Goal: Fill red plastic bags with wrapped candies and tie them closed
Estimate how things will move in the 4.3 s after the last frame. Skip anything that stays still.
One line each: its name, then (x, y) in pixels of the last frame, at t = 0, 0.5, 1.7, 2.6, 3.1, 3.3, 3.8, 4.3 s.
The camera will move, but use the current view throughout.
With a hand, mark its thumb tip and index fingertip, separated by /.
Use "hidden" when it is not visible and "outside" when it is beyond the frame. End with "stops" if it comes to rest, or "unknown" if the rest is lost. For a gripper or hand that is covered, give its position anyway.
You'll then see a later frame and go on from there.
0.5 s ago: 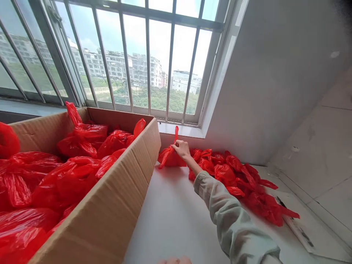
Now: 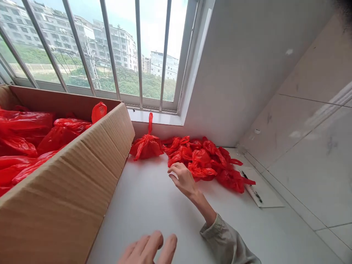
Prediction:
red plastic bag with loose handles: (201, 161) (201, 168) (175, 216) (188, 220) (190, 217) (194, 213) (198, 219) (202, 203)
right hand: (171, 174)/(167, 173) (207, 166)/(204, 164) (178, 199)/(173, 201) (196, 207)/(195, 206) (203, 199)/(206, 204) (220, 195)/(224, 200) (200, 206)/(198, 205) (231, 183)/(231, 181)

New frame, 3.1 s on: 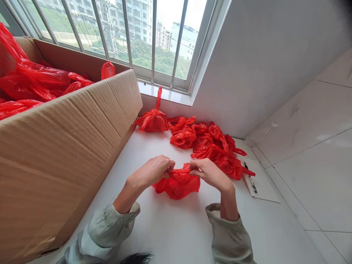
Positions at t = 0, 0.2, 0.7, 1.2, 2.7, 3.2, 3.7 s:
red plastic bag with loose handles: (178, 183) (182, 181) (184, 186) (190, 173) (185, 177) (197, 178) (186, 185)
left hand: (162, 174)/(164, 174) (156, 171)/(155, 172) (174, 178)/(178, 180) (162, 158)/(162, 160) (182, 216)/(196, 201) (167, 205)/(171, 220) (155, 197)/(161, 203)
right hand: (193, 172)/(195, 176) (209, 171)/(213, 176) (188, 176)/(187, 175) (222, 161)/(223, 161) (191, 203)/(185, 175) unknown

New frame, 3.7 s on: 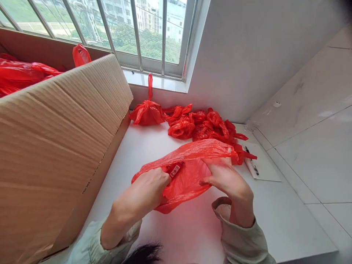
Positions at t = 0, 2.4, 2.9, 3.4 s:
red plastic bag with loose handles: (186, 176) (191, 176) (192, 177) (191, 182)
left hand: (155, 192)/(161, 197) (182, 176)/(180, 175) (174, 172)/(174, 177) (189, 175)/(182, 176)

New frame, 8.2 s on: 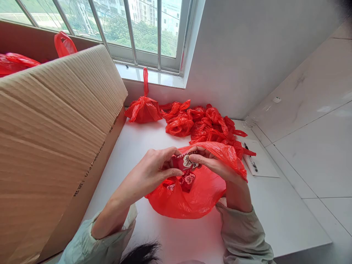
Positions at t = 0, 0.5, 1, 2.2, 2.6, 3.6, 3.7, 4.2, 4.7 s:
left hand: (183, 170)/(179, 170) (183, 160)/(180, 174) (182, 154)/(176, 172) (177, 168)/(169, 177) (175, 171)/(169, 179) (169, 168)/(166, 171) (173, 173)/(168, 172) (174, 162)/(172, 168) (164, 161)/(179, 164)

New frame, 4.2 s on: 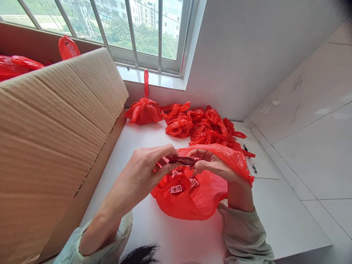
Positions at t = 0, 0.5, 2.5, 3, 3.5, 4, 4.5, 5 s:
red plastic bag with loose handles: (195, 188) (196, 190) (193, 181) (193, 182) (194, 182) (194, 186) stops
dark red candy packet with white label: (184, 161) (186, 163) (177, 175) stops
small red and gold wrapped candy: hidden hidden hidden (183, 164) (181, 170) (189, 170) (188, 166) (188, 164)
left hand: (174, 163)/(173, 169) (164, 163)/(179, 165) (154, 184)/(165, 192) (147, 193)/(172, 174) (173, 177)/(170, 178) (193, 172)/(192, 169) (192, 173)/(187, 172) (194, 170)/(185, 170)
right hand: (190, 166)/(187, 160) (196, 170)/(187, 155) unknown

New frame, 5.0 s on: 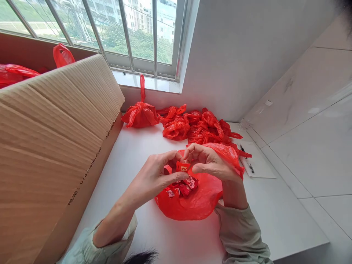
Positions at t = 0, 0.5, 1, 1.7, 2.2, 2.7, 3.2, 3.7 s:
red plastic bag with loose handles: (191, 190) (190, 191) (190, 192) (190, 192) (194, 185) (186, 185) (192, 181) (192, 192)
dark red candy packet with white label: (174, 179) (174, 179) (174, 179) (174, 179) (174, 179) (174, 179) (177, 183) (182, 187)
small red and gold wrapped candy: (184, 167) (184, 168) (186, 168) (188, 170) (183, 168) (186, 172) (190, 177) (196, 184)
left hand: (190, 173)/(182, 173) (187, 172)/(181, 170) (186, 162)/(179, 172) (186, 166)/(181, 175) (170, 180)/(176, 186) (143, 201)/(167, 188) (163, 212)/(173, 191) (153, 207)/(158, 200)
right hand: (188, 172)/(188, 161) (189, 173)/(192, 172) (191, 168)/(195, 169) (192, 169)/(195, 170) (189, 164)/(188, 164) (202, 186)/(189, 184) (239, 172)/(231, 155) (261, 155)/(263, 143)

